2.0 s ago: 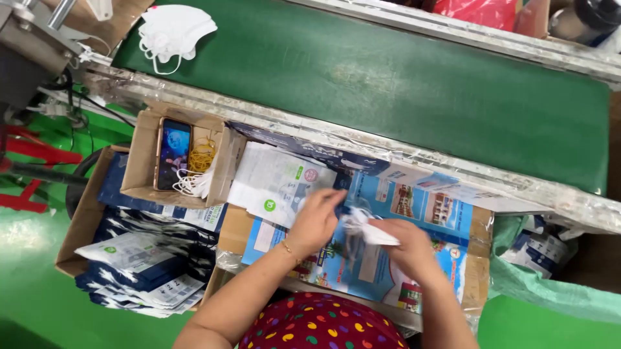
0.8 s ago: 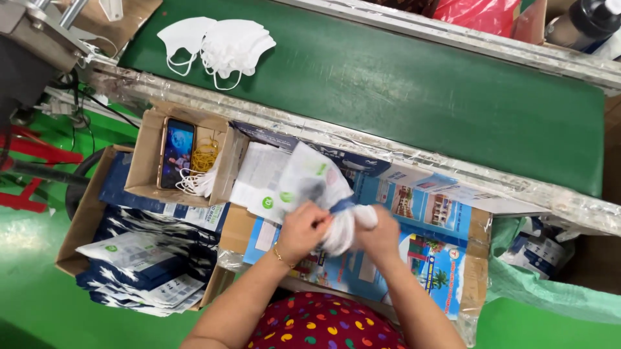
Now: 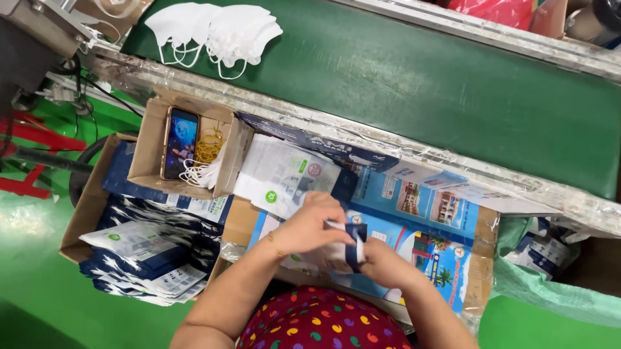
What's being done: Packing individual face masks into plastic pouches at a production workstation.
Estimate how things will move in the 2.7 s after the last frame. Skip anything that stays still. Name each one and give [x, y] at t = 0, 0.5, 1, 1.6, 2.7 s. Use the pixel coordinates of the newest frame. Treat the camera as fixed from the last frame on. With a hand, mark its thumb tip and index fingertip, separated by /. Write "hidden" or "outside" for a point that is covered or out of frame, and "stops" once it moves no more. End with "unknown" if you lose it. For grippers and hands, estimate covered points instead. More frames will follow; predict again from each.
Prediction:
white and navy plastic pouch: [330, 247] [332, 246] [337, 245] [517, 161] [575, 147]
left hand: [349, 241]/[338, 226] [349, 233]/[343, 225] [342, 244]/[343, 236] [327, 200]/[322, 177] [342, 216]/[341, 182]
right hand: [358, 265]/[345, 258] [353, 248]/[353, 238] [356, 243]/[355, 237] [470, 203]/[463, 193] [368, 211]/[369, 206]

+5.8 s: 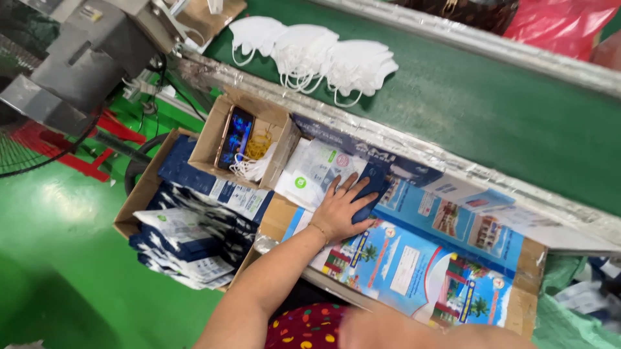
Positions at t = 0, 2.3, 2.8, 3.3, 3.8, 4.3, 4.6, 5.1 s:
stack of white face masks: [359, 68] [359, 68] [359, 68] [359, 68] [359, 68] [363, 61] [412, 164] [414, 242]
left hand: [371, 222]/[375, 194] [375, 226]/[376, 199] [376, 228]/[380, 200] [381, 227]/[384, 199] [371, 190]/[372, 162] [360, 80]/[362, 67] [390, 172]/[397, 155] [389, 269]/[418, 216]

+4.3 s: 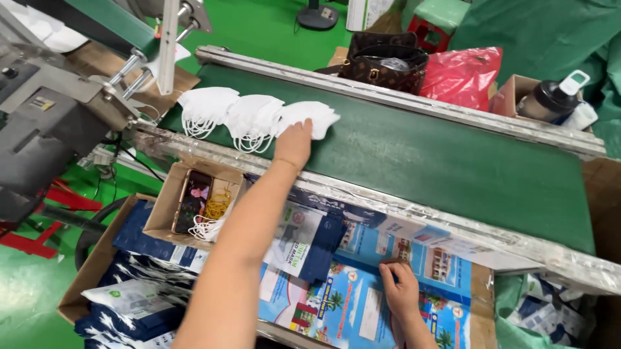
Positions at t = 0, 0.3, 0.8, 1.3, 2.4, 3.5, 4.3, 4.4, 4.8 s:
stack of white face masks: [307, 119] [356, 213] [371, 289] [391, 333] [366, 275] hidden hidden hidden hidden
white and navy plastic pouch: [301, 242] [301, 242] [301, 242] [293, 244] [324, 257] [354, 326] [478, 221] [513, 197] [513, 197]
stack of white face masks: [253, 117] [253, 117] [253, 117] [253, 117] [253, 117] [253, 117] [253, 117] [317, 133] [376, 234]
left hand: [306, 136]/[307, 124] [338, 223]/[344, 205] [354, 319]/[372, 261] [319, 265]/[322, 248] [348, 281]/[342, 277] [350, 303]/[349, 299] [331, 174]/[318, 133] [321, 158]/[308, 123] [354, 244]/[364, 232]
right hand: [382, 268]/[384, 270] [405, 270]/[394, 245] [361, 306]/[389, 268] [410, 344]/[395, 330] [362, 282]/[367, 269] [361, 306]/[359, 296] [435, 263]/[423, 249] [411, 279]/[408, 265] [409, 269]/[417, 236]

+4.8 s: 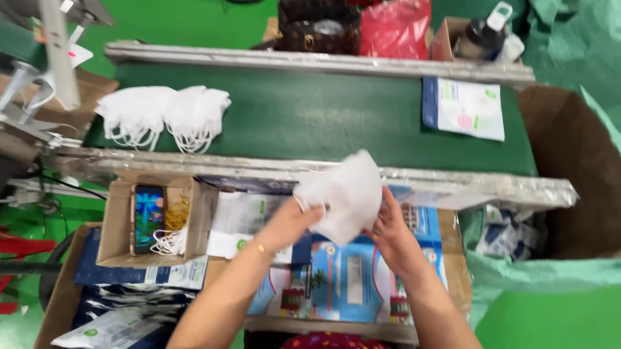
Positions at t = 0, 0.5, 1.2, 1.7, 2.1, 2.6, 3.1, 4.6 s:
stack of white face masks: [342, 197] [338, 245] [410, 273] [334, 272] [344, 244] [336, 249] hidden hidden
white and navy plastic pouch: [267, 228] [267, 228] [267, 228] [265, 232] [283, 240] [312, 276] [319, 282] [461, 129]
left hand: [321, 211]/[329, 198] [331, 259]/[333, 215] [300, 240]/[294, 222] [303, 231]/[295, 235] [325, 257]/[316, 258] [314, 260]/[310, 248] [326, 266]/[321, 260] [309, 251]/[304, 236]
right hand: [377, 223]/[380, 189] [334, 267]/[349, 226] [373, 257]/[371, 248] [341, 278]/[339, 270] [339, 243]/[346, 238] [344, 270]/[337, 258] [340, 276]/[334, 247] [366, 266]/[373, 265]

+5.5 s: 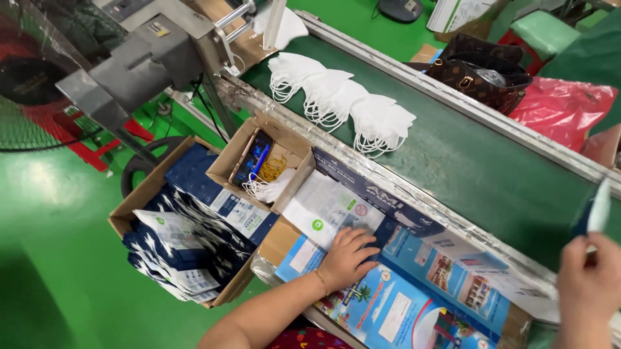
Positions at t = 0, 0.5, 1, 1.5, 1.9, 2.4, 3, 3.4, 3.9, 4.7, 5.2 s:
stack of white face masks: hidden hidden hidden hidden hidden hidden hidden [423, 285] outside [469, 305] [487, 303]
white and navy plastic pouch: [592, 213] [394, 225] [454, 256] [417, 289] [419, 281] [392, 289] [380, 284] [351, 235] [350, 229] [373, 236] [373, 236]
left hand: [375, 268]/[376, 252] [383, 247]/[394, 238] [403, 290]/[409, 266] [397, 295]/[406, 278] [383, 289]/[380, 284] [378, 304]/[377, 297] [369, 274]/[368, 252] [339, 224]/[334, 217] [329, 203]/[315, 178] [410, 264]/[417, 234] [427, 273]/[445, 281]
right hand: [576, 258]/[580, 254] [419, 295]/[420, 278] [433, 295]/[440, 285] [409, 291]/[409, 289] [393, 290]/[408, 288] [385, 304]/[386, 285] [379, 320]/[387, 282] [433, 305]/[436, 290] [518, 341]/[520, 316] [483, 323]/[488, 308] [503, 316]/[499, 297]

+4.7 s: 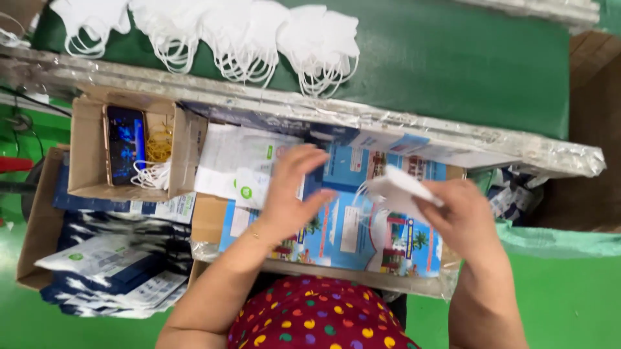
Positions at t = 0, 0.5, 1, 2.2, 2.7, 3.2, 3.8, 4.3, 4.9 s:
stack of white face masks: [403, 192] [419, 180] [418, 218] [400, 208] [403, 213] [366, 222] [348, 203] [432, 250] [325, 193]
left hand: [328, 184]/[319, 151] [349, 184]/[373, 180] [352, 206]/[365, 192] [355, 209]/[358, 204] [348, 200]/[355, 203] [341, 226]/[357, 198] [313, 190]/[302, 162] [315, 186]/[308, 175] [327, 197]/[322, 184]
right hand: [419, 203]/[420, 187] [439, 182]/[432, 165] [446, 215]/[431, 205] [413, 205]/[408, 191] [404, 201]/[400, 189] [370, 228]/[363, 209] [369, 213]/[354, 204] [448, 240]/[434, 225] [330, 202]/[333, 188]

